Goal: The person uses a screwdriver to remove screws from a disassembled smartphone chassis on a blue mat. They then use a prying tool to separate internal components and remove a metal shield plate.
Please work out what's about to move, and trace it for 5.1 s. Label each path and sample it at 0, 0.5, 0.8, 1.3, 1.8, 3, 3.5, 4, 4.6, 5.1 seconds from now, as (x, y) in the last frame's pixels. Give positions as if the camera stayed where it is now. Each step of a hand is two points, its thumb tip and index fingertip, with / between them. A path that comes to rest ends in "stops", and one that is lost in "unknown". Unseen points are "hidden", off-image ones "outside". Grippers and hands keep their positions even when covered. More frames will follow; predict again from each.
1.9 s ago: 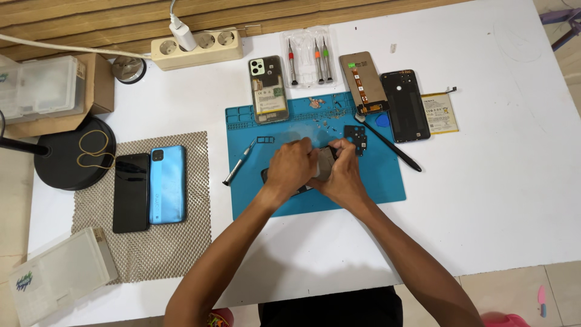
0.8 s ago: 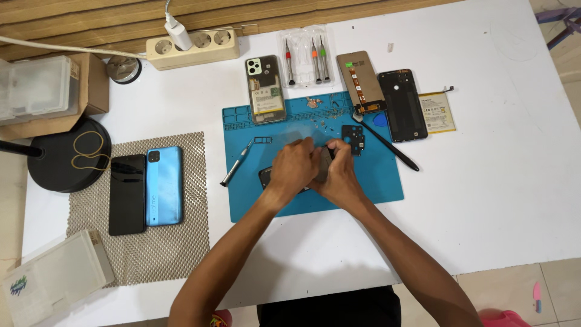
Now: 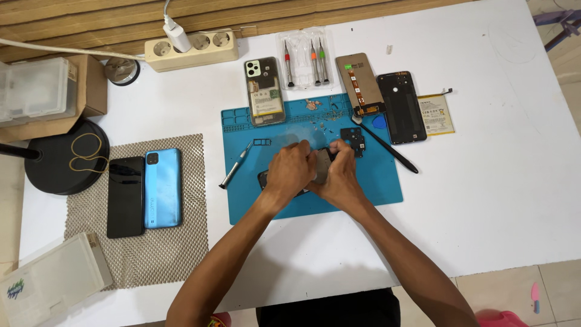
left hand: (313, 154)/(305, 160) (322, 154)/(313, 160) (322, 152)/(312, 159) (318, 154)/(310, 162) (319, 153)/(311, 160) (313, 155)/(307, 164) (320, 155)/(314, 160) (320, 160)/(316, 161) (322, 163)/(318, 164) (318, 154)/(313, 163)
right hand: (301, 188)/(333, 144) (309, 181)/(331, 148) (310, 180)/(331, 148) (310, 181)/(332, 147) (311, 177)/(332, 147) (311, 181)/(332, 149) stops

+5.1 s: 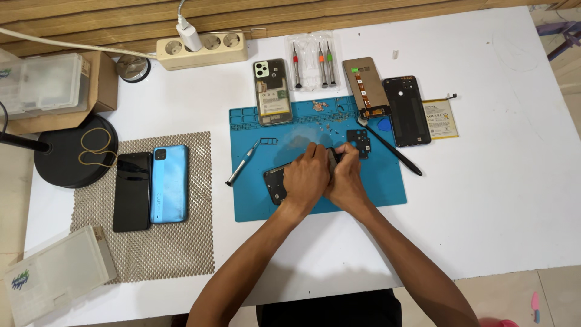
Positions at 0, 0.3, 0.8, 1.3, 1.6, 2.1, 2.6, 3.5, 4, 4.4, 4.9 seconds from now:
left hand: (323, 154)/(318, 162) (320, 156)/(316, 163) (328, 157)/(322, 160) (316, 161)/(308, 166) (314, 162)/(308, 168) (287, 170)/(282, 173) (289, 171)/(283, 175) (290, 170)/(284, 174) (302, 163)/(295, 171) (314, 159)/(306, 164) (325, 154)/(317, 157)
right hand: (319, 180)/(338, 150) (318, 181)/(338, 150) (317, 180)/(337, 150) (311, 183)/(341, 143) (320, 167)/(321, 153) (341, 145)/(342, 130) (309, 170)/(334, 145) (309, 171)/(333, 147) (311, 172)/(334, 147) (315, 172)/(333, 146) (322, 179)/(336, 143)

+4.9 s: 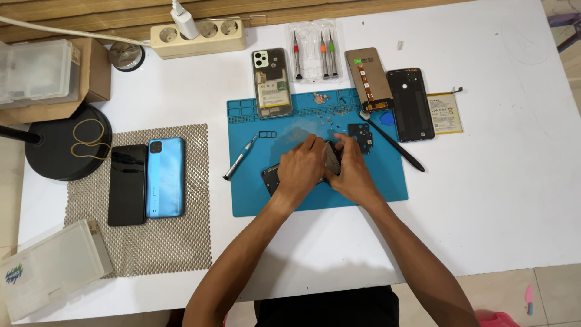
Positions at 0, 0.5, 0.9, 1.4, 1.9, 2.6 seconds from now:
small yellow-handled prying tool: hidden hidden (301, 166) (260, 180) stops
left hand: (325, 147)/(317, 150) (325, 156)/(317, 158) (313, 162)/(305, 164) (265, 177)/(261, 180) (255, 183)/(252, 186) (257, 180)/(253, 185)
right hand: (322, 173)/(337, 136) (320, 172)/(339, 134) (316, 166)/(316, 153) (322, 155)/(332, 138) (302, 172)/(331, 144) (302, 172)/(331, 146)

